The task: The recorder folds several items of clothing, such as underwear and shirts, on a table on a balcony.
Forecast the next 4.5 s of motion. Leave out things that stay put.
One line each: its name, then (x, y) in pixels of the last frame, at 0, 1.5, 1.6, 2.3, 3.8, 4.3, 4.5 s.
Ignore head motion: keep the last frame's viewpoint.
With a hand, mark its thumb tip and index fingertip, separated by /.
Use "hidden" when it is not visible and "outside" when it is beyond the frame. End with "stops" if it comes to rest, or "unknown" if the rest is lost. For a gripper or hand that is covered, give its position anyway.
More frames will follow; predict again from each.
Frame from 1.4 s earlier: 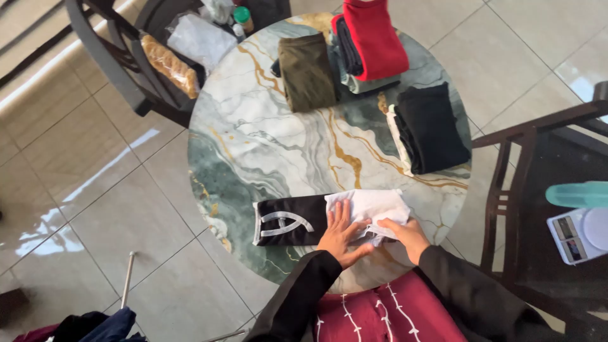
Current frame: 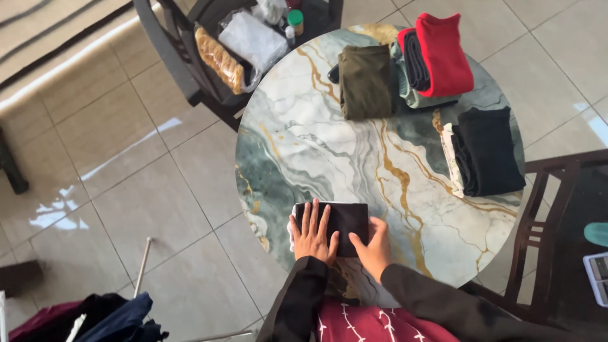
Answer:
black and white garment: (333, 229) (419, 56) (424, 52) (407, 59) hidden hidden hidden
left hand: (338, 234)/(327, 205) (410, 37)/(388, 24) (424, 36)/(417, 17) (417, 49)/(410, 23) outside outside outside
right hand: (352, 235)/(371, 218) (423, 50)/(436, 40) (424, 46)/(433, 34) (422, 45)/(430, 28) outside outside outside

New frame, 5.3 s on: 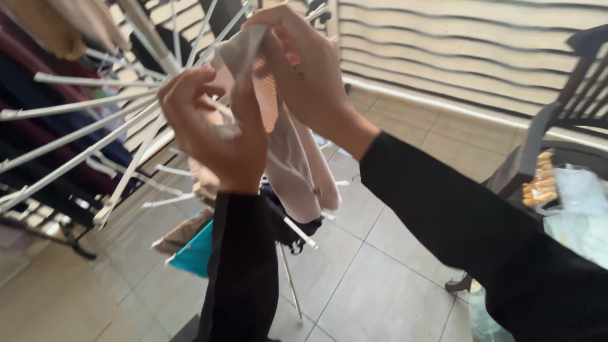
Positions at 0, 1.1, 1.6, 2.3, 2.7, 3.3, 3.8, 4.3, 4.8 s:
pale pink sleeveless top: (285, 133) outside outside outside (535, 329) (545, 327) (564, 315) (559, 322) (560, 323)
left hand: (230, 80)/(205, 75) outside outside outside (460, 283)/(460, 269) (465, 297)/(479, 296) (466, 273)/(484, 274) (472, 267)/(478, 267) (481, 266)/(477, 260)
right hand: (255, 44)/(247, 29) outside outside outside (587, 298)/(593, 276) outside outside outside outside

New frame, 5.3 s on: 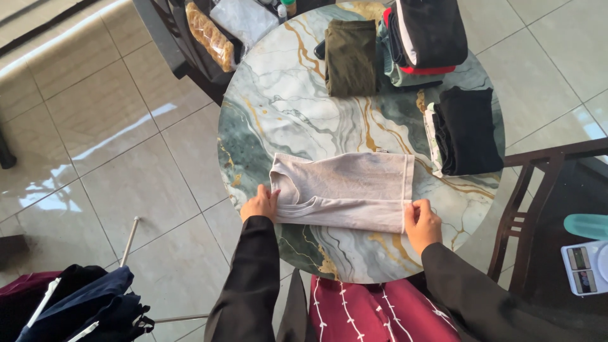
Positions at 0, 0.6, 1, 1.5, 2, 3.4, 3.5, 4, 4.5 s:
pale pink sleeveless top: (342, 192) (347, 191) (346, 192) (352, 193) (360, 195) (349, 193) (348, 194) (344, 198) (342, 206)
left hand: (278, 191)/(266, 195) (336, 238)/(338, 204) (326, 232)/(326, 200) (328, 179)/(328, 165) (335, 169)/(325, 166) (289, 180)/(289, 167) (287, 180)/(286, 168) (280, 183)/(283, 178) (274, 198)/(276, 187)
right hand: (407, 206)/(413, 207) (357, 246)/(360, 210) (376, 236)/(383, 206) (376, 201)/(377, 181) (373, 210)/(360, 178) (372, 196)/(376, 164) (382, 182)/(382, 155) (388, 186)/(396, 179) (401, 221)/(399, 215)

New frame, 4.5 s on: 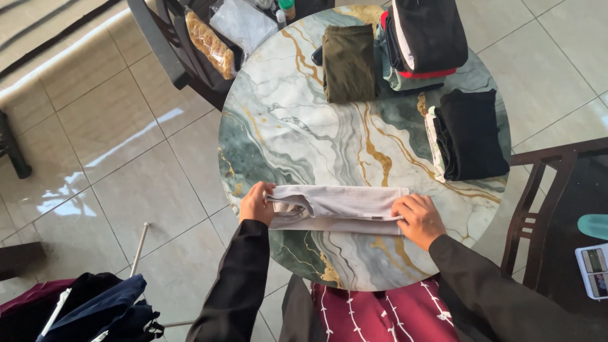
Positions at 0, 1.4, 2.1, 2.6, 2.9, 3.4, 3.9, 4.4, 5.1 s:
pale pink sleeveless top: (337, 209) (331, 213) (311, 259) stops
pale pink shorts: hidden hidden hidden outside outside outside outside outside (334, 237)
left hand: (270, 200)/(272, 188) (319, 215)/(310, 186) (248, 275)/(192, 295) outside outside outside unknown
right hand: (400, 221)/(397, 215) (356, 223)/(358, 194) (351, 225)/(359, 193) outside outside outside unknown

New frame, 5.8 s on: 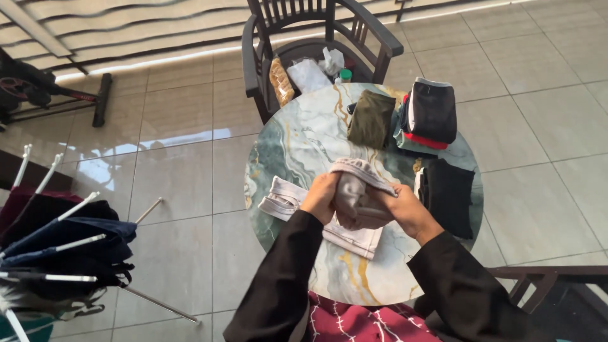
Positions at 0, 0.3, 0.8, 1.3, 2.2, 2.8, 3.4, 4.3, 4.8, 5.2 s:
pale pink shorts: (361, 195) (353, 192) (325, 202) (358, 191) (358, 178) (330, 181) (323, 171) (338, 182) (343, 178) (336, 185)
left hand: (339, 168)/(350, 171) (334, 198)/(334, 187) (305, 162)/(313, 166) (328, 218)/(344, 213) (309, 173)/(330, 173) (295, 150)/(311, 148) (316, 167)/(329, 149) (317, 154)/(333, 157) (322, 158)/(343, 153) (329, 180)/(342, 165)
right hand: (371, 191)/(366, 189) (380, 172)/(363, 171) (331, 193)/(314, 194) (387, 159)/(359, 148) (385, 167)/(372, 152) (357, 195)/(341, 190) (373, 200)/(377, 197) (373, 177)/(373, 173) (371, 185)/(379, 178) (346, 179)/(346, 177)

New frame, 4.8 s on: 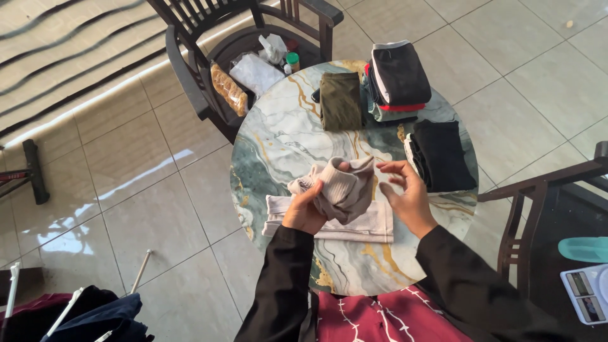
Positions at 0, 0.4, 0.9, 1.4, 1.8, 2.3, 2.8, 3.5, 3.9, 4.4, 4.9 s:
pale pink shorts: (342, 188) (337, 198) (346, 196) (349, 181) (371, 195) (371, 170) (330, 212) (366, 181) (358, 186) (354, 179) (348, 176)
left hand: (318, 181)/(335, 164) (335, 201)/(338, 177) (316, 204)/(314, 196) (316, 152)/(329, 169) (369, 184)/(359, 154) (320, 169)/(327, 161) (345, 179)/(342, 173) (321, 185)/(311, 181) (330, 167)/(307, 163) (332, 169)/(310, 161) (329, 174)/(321, 167)
right hand: (375, 185)/(380, 175) (352, 193)/(349, 189) (385, 167)/(384, 171) (402, 155)/(418, 142) (365, 169)/(358, 147) (414, 163)/(418, 148) (364, 205)/(352, 170) (389, 174)/(387, 163) (385, 154)/(390, 141) (385, 153)/(394, 144) (376, 153)/(383, 139)

